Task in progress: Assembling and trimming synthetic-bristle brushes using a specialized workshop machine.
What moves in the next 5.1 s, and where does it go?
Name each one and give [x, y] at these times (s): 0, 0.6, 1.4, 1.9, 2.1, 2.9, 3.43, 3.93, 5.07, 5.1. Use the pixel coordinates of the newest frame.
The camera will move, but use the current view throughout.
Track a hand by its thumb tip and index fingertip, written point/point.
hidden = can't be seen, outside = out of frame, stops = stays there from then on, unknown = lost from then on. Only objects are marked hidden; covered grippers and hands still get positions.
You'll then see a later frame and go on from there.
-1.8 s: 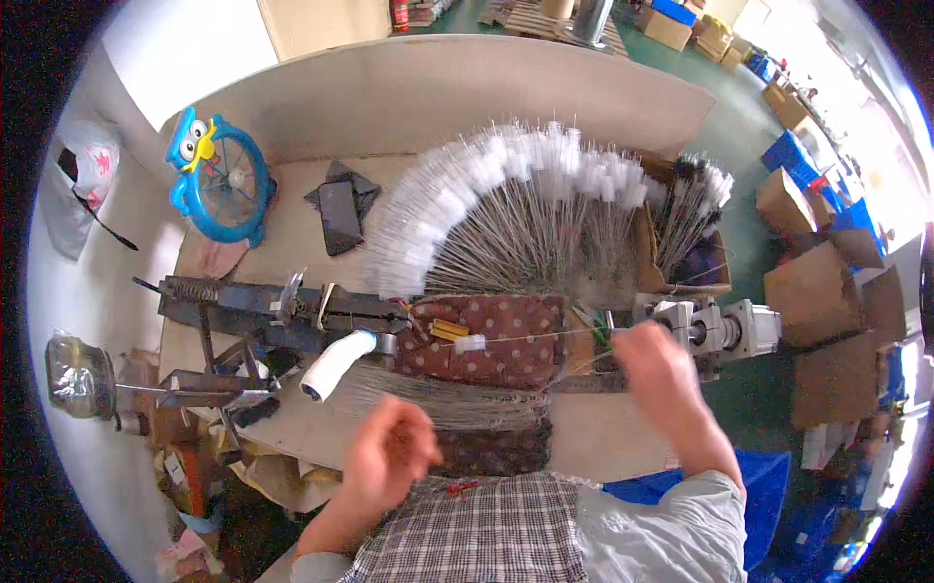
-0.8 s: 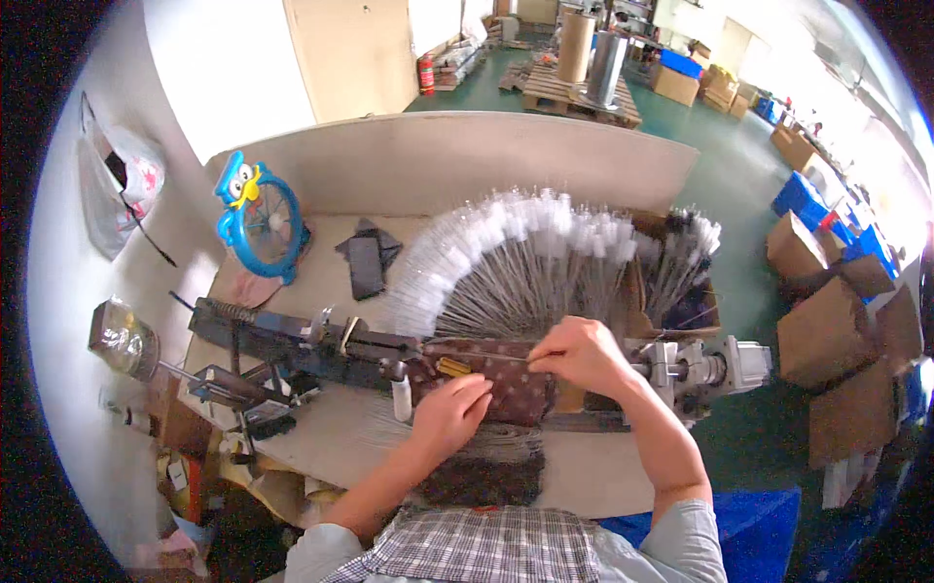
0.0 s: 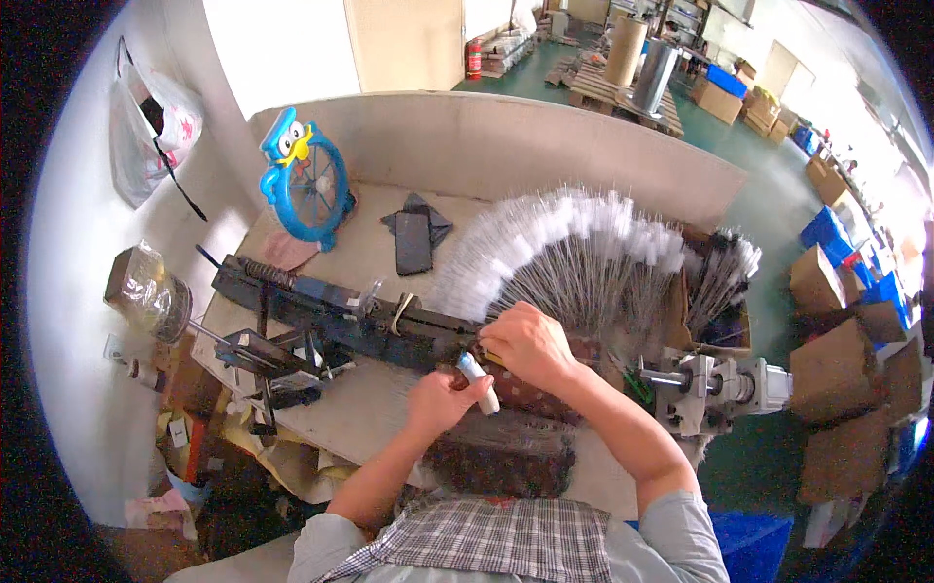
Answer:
small yellow bristle clamp: [495, 357] [500, 367] [543, 345] [542, 363] [505, 343] [499, 343] [500, 345] [500, 346] hidden hidden
wire brush stem: [562, 354] [600, 364] [600, 364] [600, 364] [600, 364] [600, 364] [600, 364] [600, 364] [529, 360] [530, 361]
tuft of white bristles: hidden hidden [478, 386] [499, 346] [493, 343] [489, 343] [490, 346] [503, 349] stops
left hand: [487, 385]/[469, 395] [447, 383]/[432, 382] [470, 390]/[479, 392] [499, 357]/[506, 357] [489, 350]/[498, 355] [487, 352]/[495, 354] [489, 354]/[493, 353] [486, 355]/[498, 350] [472, 352]/[493, 348] [466, 352]/[492, 348]
right hand: [490, 344]/[488, 336] [506, 377]/[506, 365] [559, 354]/[559, 342] [560, 365]/[559, 353] [510, 339]/[513, 335] [509, 361]/[507, 341] [508, 364]/[501, 345] [511, 362]/[516, 335] [532, 368]/[533, 355] [536, 372]/[537, 360]

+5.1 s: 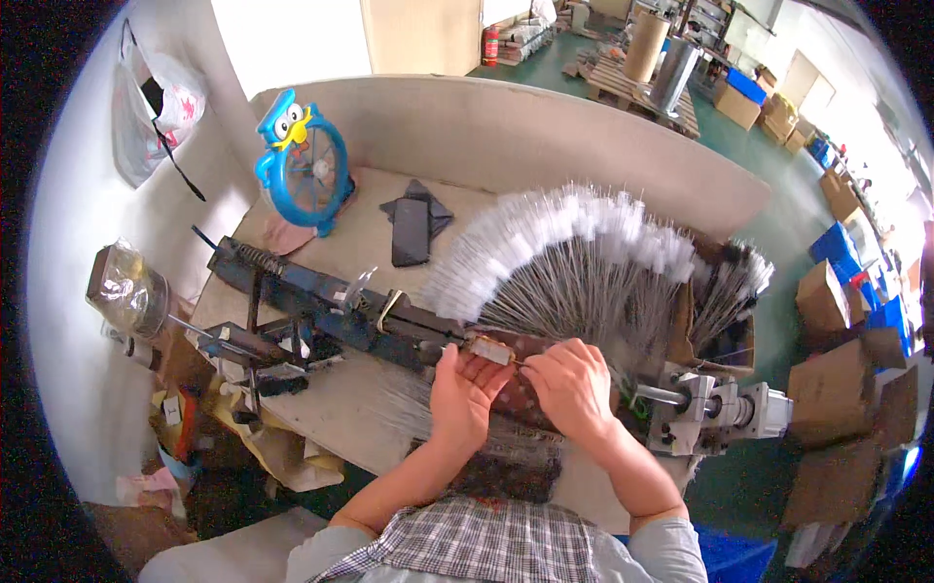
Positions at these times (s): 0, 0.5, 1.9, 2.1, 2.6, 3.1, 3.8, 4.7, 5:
white-handled machine lever: [457, 366] [457, 366] [421, 362] [406, 362] stops
wire brush stem: [525, 364] [572, 362] [572, 362] [572, 362] [550, 365] [556, 339] hidden hidden hidden
wire brush stem: hidden hidden [526, 415] [521, 414] hidden hidden [592, 403] [557, 372] [565, 372]
tuft of white bristles: [490, 351] [490, 351] [490, 351] [490, 351] [511, 358] [500, 317] hidden hidden hidden
left hand: [459, 348]/[487, 346] [447, 380]/[462, 368] [403, 337]/[433, 365] [413, 398]/[446, 420] [619, 383]/[626, 365] [615, 386]/[614, 383] [571, 422]/[580, 409] [546, 370]/[557, 366] [423, 382]/[437, 392]
right hand: [531, 375]/[533, 363] [560, 396]/[561, 387] [586, 437]/[576, 421] [586, 443]/[572, 420] [586, 441]/[584, 430] [585, 435]/[579, 424] [623, 407]/[615, 389] [575, 383]/[574, 371] [478, 351]/[481, 343]

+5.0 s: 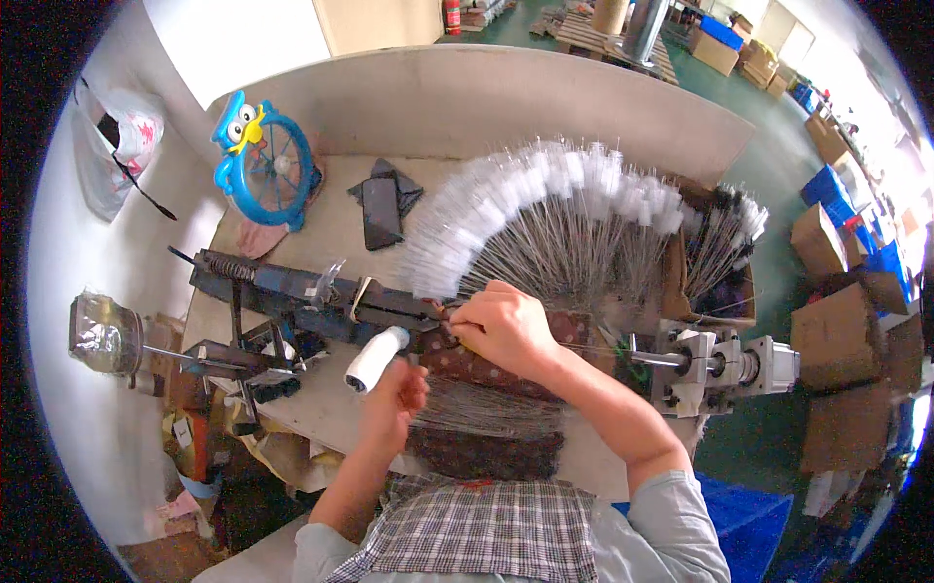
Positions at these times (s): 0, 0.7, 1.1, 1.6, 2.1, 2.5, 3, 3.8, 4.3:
white-handled machine lever: [376, 359] [453, 368] stops
small yellow bristle clamp: [467, 345] [467, 345] [474, 355] [484, 367] [528, 333] [520, 335] [480, 332] hidden hidden
wire brush stem: [552, 344] [520, 333] stops
tuft of white bristles: hidden hidden hidden [309, 358] [503, 333] [473, 323] [458, 329] stops
left hand: [408, 368]/[424, 376] [464, 358]/[462, 359] [421, 361]/[408, 355] [305, 363]/[317, 365] [500, 342]/[512, 345] [471, 331]/[480, 334] [452, 323]/[479, 333] [463, 328]/[469, 326] [463, 330]/[466, 327]
right hand: [457, 331]/[459, 322] [519, 368]/[507, 355] [484, 362]/[480, 343] [501, 368]/[496, 357] [547, 342]/[550, 326] [538, 341]/[540, 323] [484, 325]/[485, 318] [496, 341]/[490, 322] [487, 341]/[482, 318]

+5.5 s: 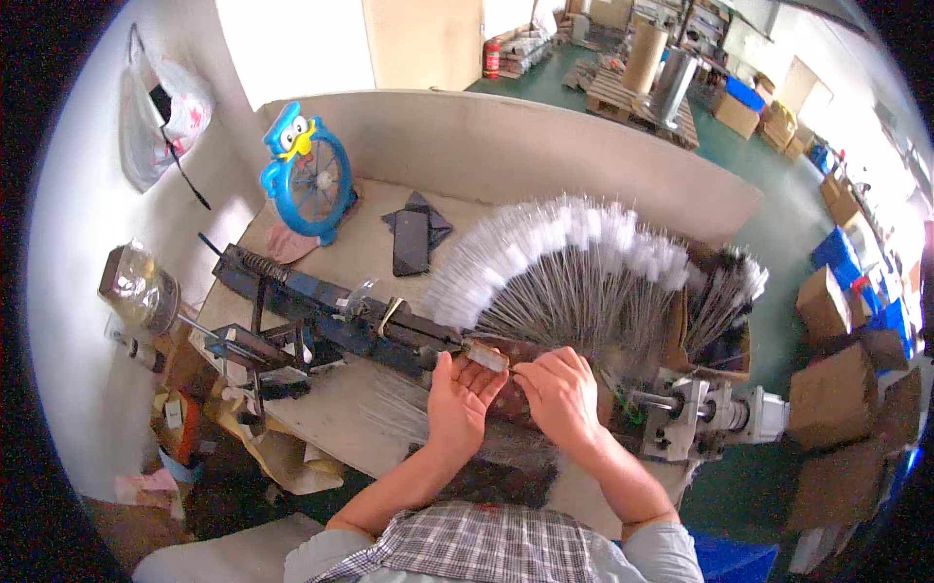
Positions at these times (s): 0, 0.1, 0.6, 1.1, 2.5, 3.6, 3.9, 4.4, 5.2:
white-handled machine lever: [456, 389] [456, 389] [456, 389] [456, 389] [456, 389] [456, 389] [456, 389] [401, 371] [459, 393]
wire brush stem: [520, 372] [523, 370] [554, 370] [554, 370] [565, 284] hidden hidden hidden hidden
wire brush stem: hidden hidden [509, 424] [526, 424] [609, 373] [592, 375] [520, 357] [552, 372] [553, 376]
tuft of white bristles: [487, 357] [487, 357] [487, 357] [487, 357] [537, 237] hidden hidden hidden hidden
left hand: [445, 354]/[479, 351] [443, 355]/[482, 351] [297, 396]/[305, 394] [272, 407]/[284, 406] [597, 355]/[593, 349] [562, 340]/[584, 369] [538, 343]/[568, 363] [394, 354]/[416, 367] [463, 385]/[452, 401]
right hand: [524, 380]/[523, 371] [526, 375]/[527, 368] [565, 443]/[567, 436] [593, 452]/[580, 434] [615, 372]/[616, 362] [615, 389]/[613, 381] [583, 384]/[580, 375] [467, 349]/[469, 345] [467, 352]/[469, 349]

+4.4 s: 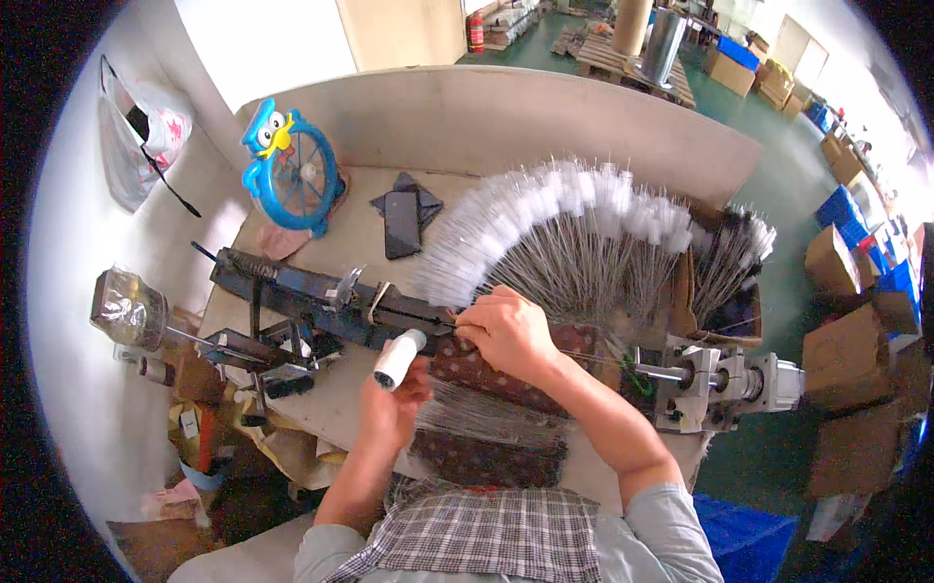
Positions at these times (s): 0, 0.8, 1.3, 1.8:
white-handled machine lever: [398, 359] [461, 375] [443, 365] [457, 373]
small yellow bristle clamp: hidden hidden [487, 356] [507, 365]
wire brush stem: [555, 350] [556, 353] [536, 346] [536, 346]
left hand: [390, 342]/[414, 353] [464, 368]/[454, 386] [470, 376]/[460, 370] [331, 371]/[345, 375]
right hand: [464, 332]/[466, 326] [465, 335]/[467, 331] [505, 391]/[495, 374] [511, 376]/[509, 359]

